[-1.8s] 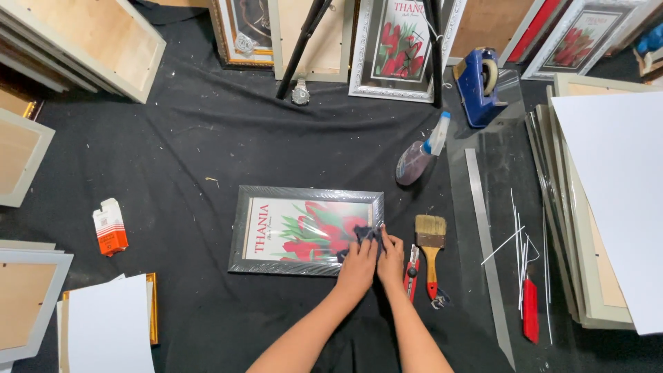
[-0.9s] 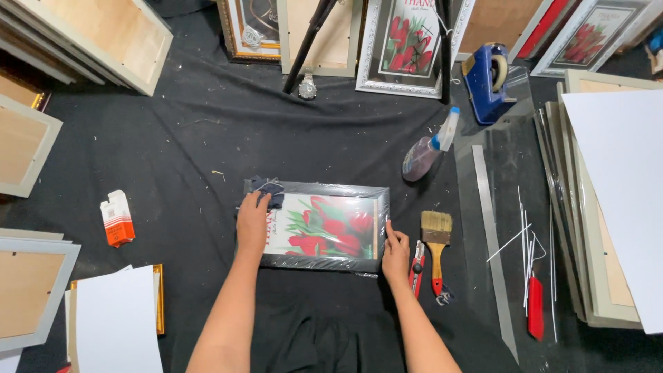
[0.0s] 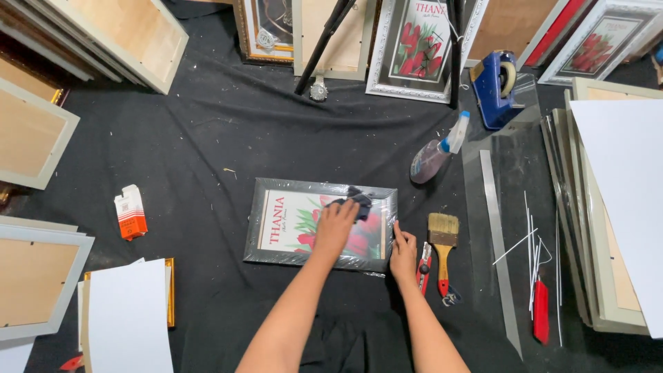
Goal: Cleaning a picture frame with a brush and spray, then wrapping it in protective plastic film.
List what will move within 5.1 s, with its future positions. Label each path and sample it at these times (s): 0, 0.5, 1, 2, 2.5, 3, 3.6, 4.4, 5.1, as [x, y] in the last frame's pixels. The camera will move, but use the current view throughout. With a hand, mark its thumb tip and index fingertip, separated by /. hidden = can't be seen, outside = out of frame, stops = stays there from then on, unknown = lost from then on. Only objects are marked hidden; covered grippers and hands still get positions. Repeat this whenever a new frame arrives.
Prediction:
dark blue cleaning cloth: [354, 204] [322, 225] [266, 231] [268, 233] [372, 227] [374, 221] [280, 207] [382, 195] [395, 193]
left hand: [350, 215]/[359, 204] [326, 246]/[331, 229] [263, 240]/[270, 236] [271, 242]/[272, 237] [381, 233]/[383, 231] [382, 229]/[385, 226] [296, 222]/[291, 212] [261, 223]/[254, 207] [263, 224]/[258, 207]
right hand: [394, 244]/[393, 222] [394, 243]/[393, 221] [393, 242]/[392, 220] [393, 241]/[394, 219] [394, 241]/[395, 220] [396, 240]/[395, 225] [397, 243]/[396, 222] [382, 203]/[377, 188] [394, 202]/[392, 186]

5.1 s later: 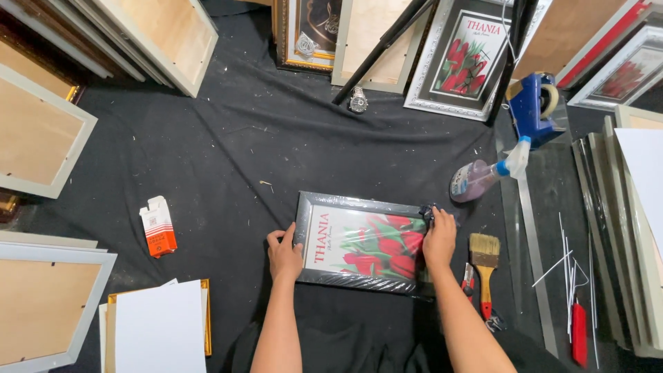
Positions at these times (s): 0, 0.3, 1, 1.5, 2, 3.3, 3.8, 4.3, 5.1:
dark blue cleaning cloth: [436, 214] [367, 206] [403, 208] [369, 204] [313, 226] [366, 262] [437, 273] [434, 273] [429, 258]
left hand: [299, 245]/[293, 227] [300, 244]/[294, 226] [299, 244]/[293, 225] [301, 245]/[295, 225] [286, 226]/[291, 223] [328, 277]/[295, 239] [318, 275]/[291, 244] [386, 291]/[396, 278] [388, 289]/[392, 274]
right hand: [434, 224]/[433, 207] [357, 217]/[353, 197] [405, 220]/[394, 202] [358, 220]/[355, 198] [312, 247]/[299, 229] [360, 285]/[353, 265] [433, 291]/[441, 269] [427, 288]/[435, 266] [424, 277]/[432, 256]

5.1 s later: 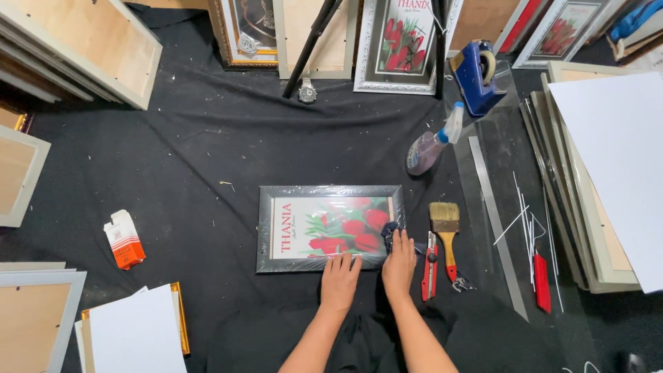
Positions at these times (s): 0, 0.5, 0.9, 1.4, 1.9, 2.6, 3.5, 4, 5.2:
dark blue cleaning cloth: [395, 235] [395, 221] [397, 195] [399, 235] [351, 200] [392, 196] [387, 206] [311, 238] [353, 247]
left hand: [355, 269]/[356, 255] [355, 269]/[356, 253] [354, 268]/[355, 252] [352, 273]/[350, 248] [268, 235]/[258, 228] [265, 236]/[259, 228] stops
right hand: [392, 253]/[397, 232] [391, 239]/[393, 217] [394, 206]/[393, 182] [399, 250]/[402, 230] [336, 205]/[334, 185] [388, 211]/[391, 189] [376, 222]/[387, 203] [321, 256]/[306, 243] [345, 264]/[341, 249]

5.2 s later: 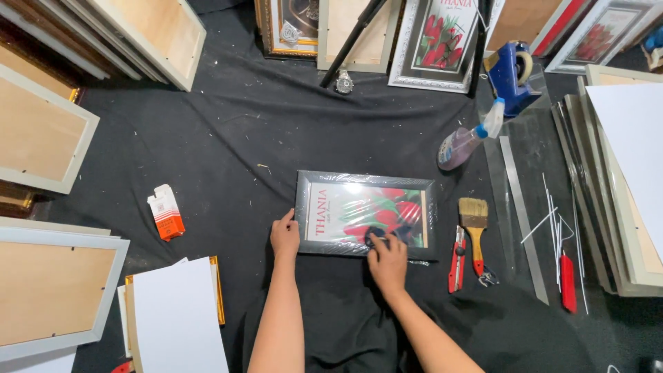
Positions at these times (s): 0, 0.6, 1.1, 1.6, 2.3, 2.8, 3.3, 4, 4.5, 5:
dark blue cleaning cloth: [381, 235] [319, 209] [318, 172] [419, 186] [416, 212] [341, 236] [288, 226] [341, 242] [378, 237] [341, 235]
left hand: [294, 223]/[293, 211] [296, 226]/[295, 213] [293, 225]/[293, 212] [292, 226]/[293, 205] [290, 225]/[292, 206] [316, 229]/[316, 214] [308, 235]/[303, 218] [324, 253]/[319, 238] [391, 256]/[397, 233] [347, 246]/[348, 241]
right hand: [373, 251]/[370, 237] [310, 223]/[310, 212] [309, 183]/[306, 171] [410, 200]/[411, 181] [407, 229]/[410, 211] [377, 239]/[377, 221] [426, 238]/[437, 221] stops

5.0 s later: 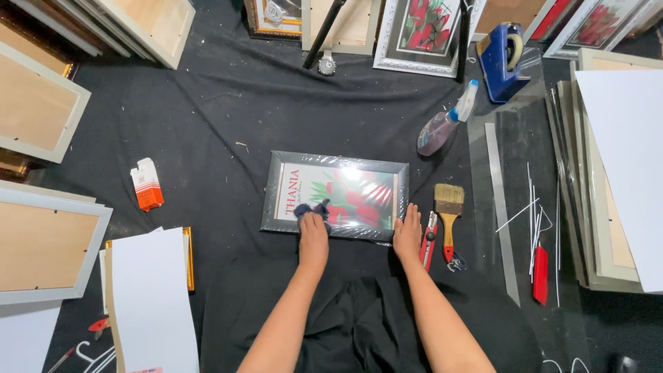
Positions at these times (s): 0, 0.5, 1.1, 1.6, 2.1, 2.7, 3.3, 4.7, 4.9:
dark blue cleaning cloth: [312, 211] [332, 217] [277, 217] [290, 215] [291, 208] [284, 172] [381, 170] [370, 169] [399, 171]
left hand: [318, 222]/[319, 217] [332, 231]/[332, 229] [285, 230]/[278, 215] [300, 230]/[295, 215] [294, 222]/[286, 203] [299, 183]/[294, 170] [381, 188]/[388, 170] [367, 178]/[367, 168] [396, 177]/[400, 169]

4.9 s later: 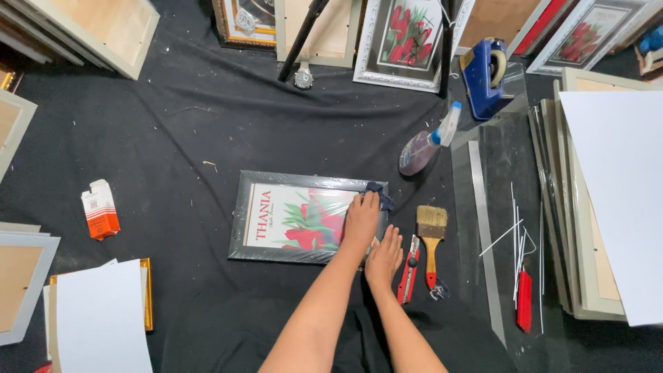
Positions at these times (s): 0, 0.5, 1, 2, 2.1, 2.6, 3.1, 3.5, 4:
dark blue cleaning cloth: [376, 196] [377, 195] [376, 200] [334, 251] [355, 250] [324, 252] [256, 247] [263, 192] [284, 224]
left hand: [373, 201]/[376, 192] [373, 202]/[375, 189] [369, 208]/[374, 195] [329, 250]/[337, 245] [357, 251]/[361, 248] [326, 257]/[332, 250] [245, 247]/[252, 247] [255, 204]/[258, 192] [275, 231]/[280, 227]

